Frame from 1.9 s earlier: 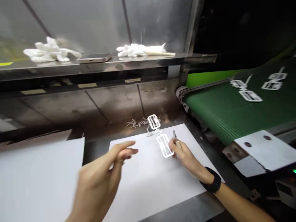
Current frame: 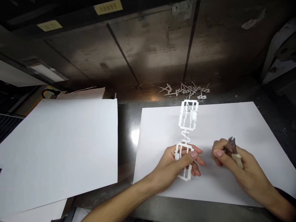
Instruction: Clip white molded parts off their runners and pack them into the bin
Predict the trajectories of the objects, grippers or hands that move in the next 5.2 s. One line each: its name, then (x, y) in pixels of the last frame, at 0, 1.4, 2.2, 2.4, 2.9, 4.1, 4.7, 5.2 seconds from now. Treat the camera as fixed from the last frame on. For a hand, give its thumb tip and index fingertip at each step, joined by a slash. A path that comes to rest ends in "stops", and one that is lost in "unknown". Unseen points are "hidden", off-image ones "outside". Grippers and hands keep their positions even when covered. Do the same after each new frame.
cream-handled side cutters: (234, 153) (236, 138) (223, 137) (228, 135) (229, 135) (232, 137) (238, 135) (237, 135)
white molded plastic frame: (184, 162) (182, 151) (178, 154) (178, 153) (178, 153) (182, 156) (181, 150) (179, 151)
white molded plastic frame: (189, 115) (179, 110) (184, 111) (182, 112) (182, 111) (187, 111) (188, 107) (184, 112)
white S-shaped runner with spike: (185, 136) (180, 128) (181, 130) (180, 130) (180, 130) (182, 132) (185, 128) (182, 129)
left hand: (199, 151)/(203, 154) (176, 132)/(195, 137) (176, 132)/(196, 141) (176, 132)/(198, 143) (176, 133)/(198, 143) (186, 140)/(187, 147) (190, 141)/(198, 138) (178, 130)/(197, 140)
right hand: (213, 151)/(218, 162) (214, 144)/(216, 156) (219, 137)/(210, 144) (215, 142)/(221, 158) (214, 143)/(216, 152) (213, 147)/(210, 150) (216, 140)/(232, 160) (216, 141)/(230, 158)

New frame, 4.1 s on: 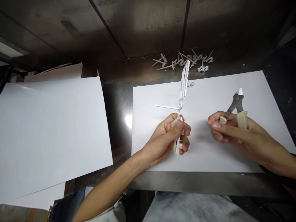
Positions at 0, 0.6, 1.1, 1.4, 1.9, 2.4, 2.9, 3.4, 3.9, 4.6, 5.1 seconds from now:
cream-handled side cutters: (236, 110) (243, 108) (241, 109) (241, 109) (238, 109) (239, 108) (241, 106) (232, 116) (229, 122) (229, 124) (229, 115)
white molded plastic frame: (178, 136) (177, 129) (175, 131) (175, 131) (175, 132) (172, 133) (179, 137) (179, 138) (178, 138) (177, 137) (182, 133)
white molded plastic frame: (184, 81) (186, 78) (180, 85) (179, 86) (180, 85) (181, 87) (211, 85) (203, 83) (202, 84) (200, 83) (182, 81)
white S-shaped runner with spike: (179, 109) (181, 105) (178, 106) (178, 106) (177, 106) (176, 107) (192, 112) (190, 111) (190, 111) (188, 110) (182, 105)
left hand: (183, 118)/(184, 126) (188, 119)/(196, 115) (173, 108)/(195, 117) (174, 109)/(195, 117) (175, 111)/(195, 119) (171, 110)/(192, 126) (196, 130)/(191, 131) (189, 123)/(194, 127) (171, 113)/(195, 125) (170, 112)/(192, 124) (168, 109)/(196, 113)
right hand: (212, 123)/(208, 127) (217, 115)/(231, 135) (216, 117)/(230, 134) (216, 117)/(229, 134) (215, 117)/(221, 132) (216, 118)/(221, 133) (217, 117)/(215, 124) (208, 122)/(207, 122) (206, 122)/(206, 122) (207, 123)/(208, 122) (212, 118)/(210, 117)

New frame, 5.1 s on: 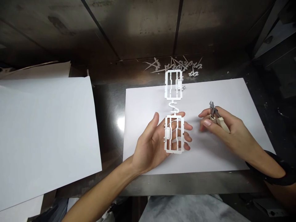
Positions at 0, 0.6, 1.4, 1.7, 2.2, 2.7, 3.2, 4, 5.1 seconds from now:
cream-handled side cutters: (216, 117) (222, 120) (207, 130) (205, 134) (207, 138) (207, 139) (207, 140) (205, 143) (205, 143)
white molded plastic frame: (174, 134) (170, 129) (174, 131) (175, 133) (175, 134) (176, 136) stops
white molded plastic frame: (174, 84) (164, 85) (202, 89) (206, 94) (216, 96) (217, 104) (218, 108) (215, 111) (215, 112)
white S-shaped runner with spike: (173, 107) (165, 104) (185, 114) (187, 118) (190, 121) (189, 126) (189, 127) (189, 129) (189, 130)
left hand: (160, 111)/(187, 115) (154, 107)/(179, 110) (191, 133)/(188, 134) (193, 142)/(187, 140) (189, 141)/(189, 144) (191, 146)/(189, 149) (186, 143)/(187, 153) (186, 142)/(186, 155) (186, 141)/(186, 156)
right hand: (202, 120)/(201, 119) (203, 123)/(206, 132) (195, 132)/(205, 140) (195, 138)/(204, 143) (196, 145)/(198, 148) (195, 145)/(200, 152) (195, 147)/(201, 154) (194, 151)/(202, 158) (193, 151)/(200, 158)

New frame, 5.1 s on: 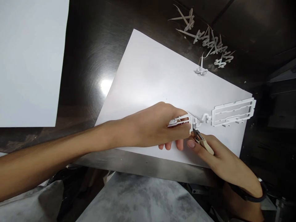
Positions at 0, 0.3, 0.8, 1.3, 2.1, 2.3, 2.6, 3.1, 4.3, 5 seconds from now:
cream-handled side cutters: (201, 139) (201, 138) (203, 141) (203, 139) (235, 122) (210, 119) (215, 118) (262, 112) (219, 135) (234, 113)
white molded plastic frame: (180, 121) (180, 120) (180, 122) (181, 121) (197, 117) (197, 114) (189, 102) (182, 102) (181, 113) (183, 126)
white molded plastic frame: (234, 112) (239, 112) (236, 114) (247, 113) (207, 110) (207, 110) (203, 110) (235, 108) (203, 119) (194, 125)
white S-shaped runner with spike: (203, 119) (205, 119) (204, 120) (205, 119) (197, 132) (197, 132) (196, 109) (290, 86) (220, 91) (226, 106)
left hand: (192, 130)/(186, 147) (191, 131)/(186, 143) (191, 131)/(186, 147) (192, 130)/(186, 142) (208, 123)/(221, 127) (207, 117)/(221, 121) (187, 59)/(211, 85) (173, 58)/(203, 83) (202, 113)/(199, 103) (191, 105)/(211, 113)
right hand: (186, 143)/(188, 151) (184, 142)/(190, 150) (189, 144)/(190, 153) (188, 138)/(200, 150) (218, 119)/(217, 123) (212, 120)/(210, 106) (211, 118)/(210, 112) (233, 110)/(230, 116) (199, 132)/(198, 122) (219, 114)/(208, 107)

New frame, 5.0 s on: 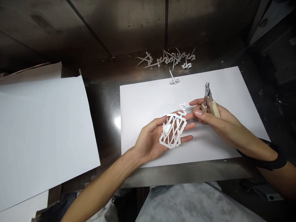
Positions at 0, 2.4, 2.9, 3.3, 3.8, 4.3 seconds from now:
cream-handled side cutters: (210, 102) hidden hidden hidden (202, 124) (209, 113)
white molded plastic frame: (170, 133) (163, 130) (163, 131) (163, 131) (161, 127) (170, 130)
white molded plastic frame: (174, 130) (168, 128) (168, 129) (168, 129) (167, 127) (178, 131)
white S-shaped runner with spike: (182, 110) (186, 118) (186, 120) (188, 120) (187, 101) (187, 101)
left hand: (169, 115)/(188, 113) (185, 130)/(185, 137) (182, 131)/(183, 138) (184, 134)/(182, 138) (181, 126)/(182, 134) (181, 124)/(191, 129)

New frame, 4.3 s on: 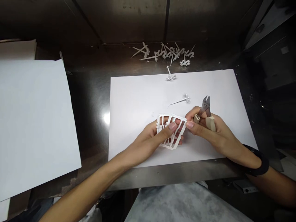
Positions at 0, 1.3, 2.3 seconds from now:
cream-handled side cutters: (206, 113) (242, 86) (248, 85)
white molded plastic frame: (165, 129) (144, 130) (151, 133)
white molded plastic frame: (174, 131) outside outside
left hand: (177, 123)/(187, 130) (159, 115)/(162, 116) (155, 108)/(178, 118)
right hand: (186, 125)/(189, 128) (255, 89)/(248, 97) (243, 95)/(239, 105)

